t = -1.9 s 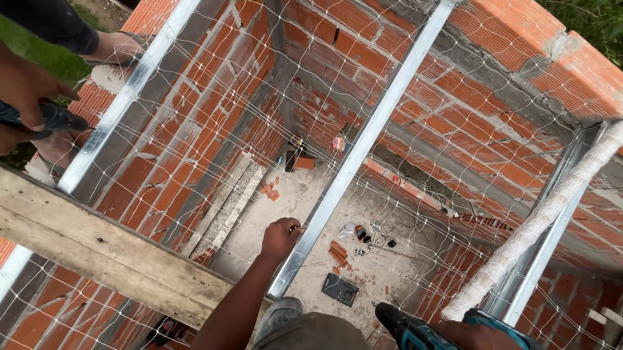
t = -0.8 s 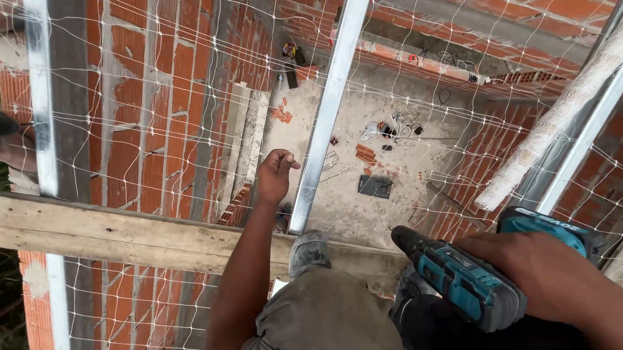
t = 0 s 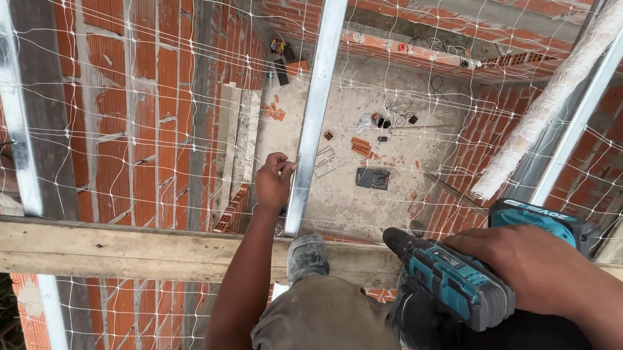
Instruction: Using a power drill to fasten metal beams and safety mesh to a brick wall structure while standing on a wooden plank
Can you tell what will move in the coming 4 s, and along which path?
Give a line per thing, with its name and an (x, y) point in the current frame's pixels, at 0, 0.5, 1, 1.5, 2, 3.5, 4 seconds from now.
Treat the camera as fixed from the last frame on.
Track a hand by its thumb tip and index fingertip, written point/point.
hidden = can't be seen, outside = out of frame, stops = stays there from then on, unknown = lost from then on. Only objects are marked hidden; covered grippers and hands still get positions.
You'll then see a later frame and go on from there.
teal and black cordless drill: (456, 278) (453, 274) (447, 274) (437, 273) (436, 274) (428, 264) (423, 255)
left hand: (296, 164)/(285, 159) (308, 168)/(305, 162) (290, 174)/(299, 164) (291, 170)/(300, 161) (298, 172)/(308, 164) (293, 168)/(295, 163) (290, 166)/(291, 159)
right hand: (451, 296)/(436, 251) (450, 292)/(435, 252) (444, 288)/(433, 251) (443, 289)/(428, 261) (424, 289)/(421, 258) (436, 305)/(421, 229) (426, 280)/(420, 233)

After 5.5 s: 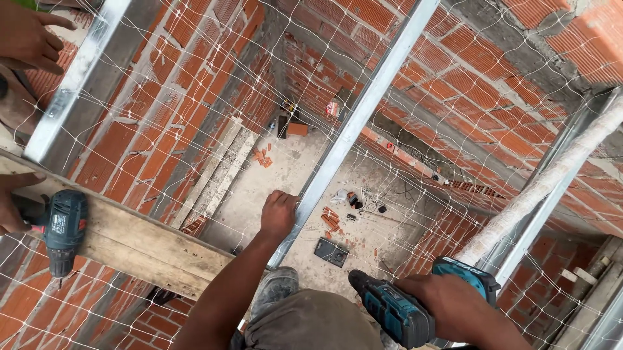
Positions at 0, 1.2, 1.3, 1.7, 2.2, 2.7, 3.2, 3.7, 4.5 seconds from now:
teal and black cordless drill: (397, 307) (379, 289) (379, 287) (369, 277) (333, 229) (339, 229) (326, 227) (327, 224) (312, 231)
left hand: (290, 204)/(299, 200) (295, 208)/(299, 203) (297, 208)/(299, 203) (305, 208)/(299, 206) (306, 206)/(302, 204) (307, 210)/(304, 206) (305, 209)/(303, 207) (307, 209)/(303, 205) (308, 216)/(291, 210)
right hand: (393, 315)/(389, 294) (386, 299)/(386, 290) (386, 295)/(386, 288) (372, 292)/(368, 276) (339, 250)/(346, 249) (342, 247)/(349, 248) (332, 246)/(342, 242) (330, 244)/(346, 237) (319, 251)/(327, 236)

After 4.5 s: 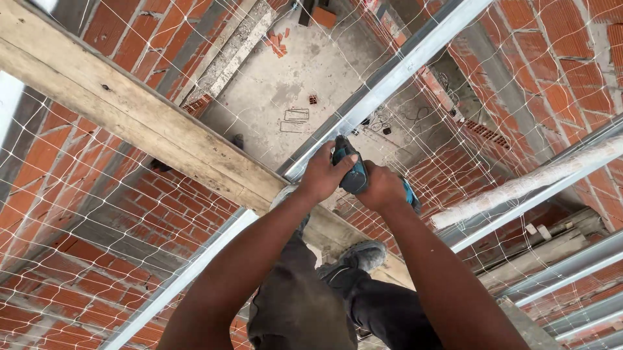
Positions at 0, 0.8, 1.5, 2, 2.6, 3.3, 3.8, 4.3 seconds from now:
teal and black cordless drill: (350, 167) (343, 158) (341, 155) stops
right hand: (352, 187)/(361, 174) (355, 176)/(360, 173) (361, 171)/(359, 173) (357, 174)/(354, 173) stops

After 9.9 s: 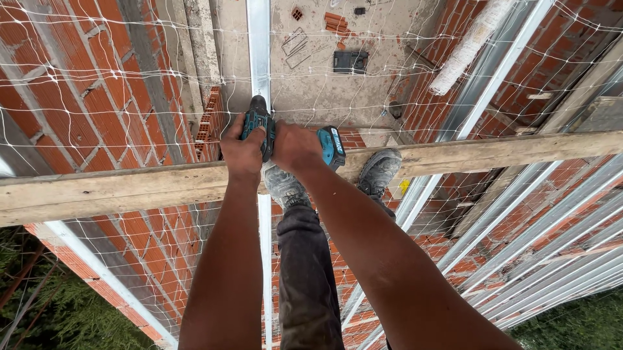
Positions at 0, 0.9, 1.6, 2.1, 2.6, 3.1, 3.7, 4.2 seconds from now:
teal and black cordless drill: (260, 126) (260, 124) (331, 116) (302, 82) (303, 84) (321, 83) (297, 115) (306, 114)
left hand: (264, 125)/(245, 111) (262, 122)/(243, 111) (239, 87)/(222, 63) (251, 97)/(259, 96) (259, 103)/(257, 82) (261, 103)/(255, 82) (250, 111)/(260, 88) (261, 113)/(252, 87)
right hand: (278, 141)/(281, 138) (281, 137)/(282, 134) (316, 143)/(307, 128) (292, 105)/(279, 90) (299, 107)/(293, 107) (316, 110)/(315, 110) (314, 122)/(291, 106) (321, 123)/(306, 100)

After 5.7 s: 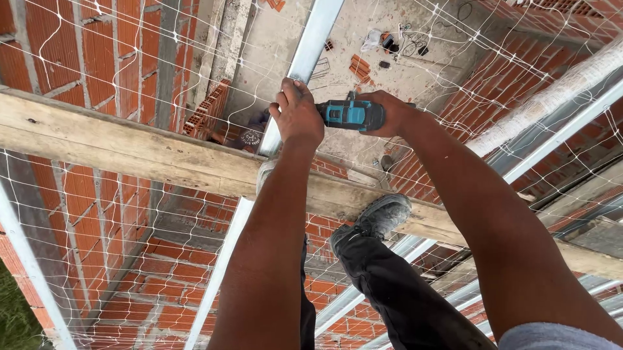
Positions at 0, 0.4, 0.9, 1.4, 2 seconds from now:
teal and black cordless drill: (350, 114) (350, 113) (343, 110) (349, 142) (339, 124)
left hand: (306, 110)/(297, 84) (308, 118)/(297, 86) (289, 118)/(289, 84) (291, 108)/(295, 74) (301, 119)/(303, 112)
right hand: (358, 137)/(351, 106) (362, 131)/(354, 101) (361, 129)/(353, 98) (349, 160)/(343, 129) (341, 144)/(344, 129)

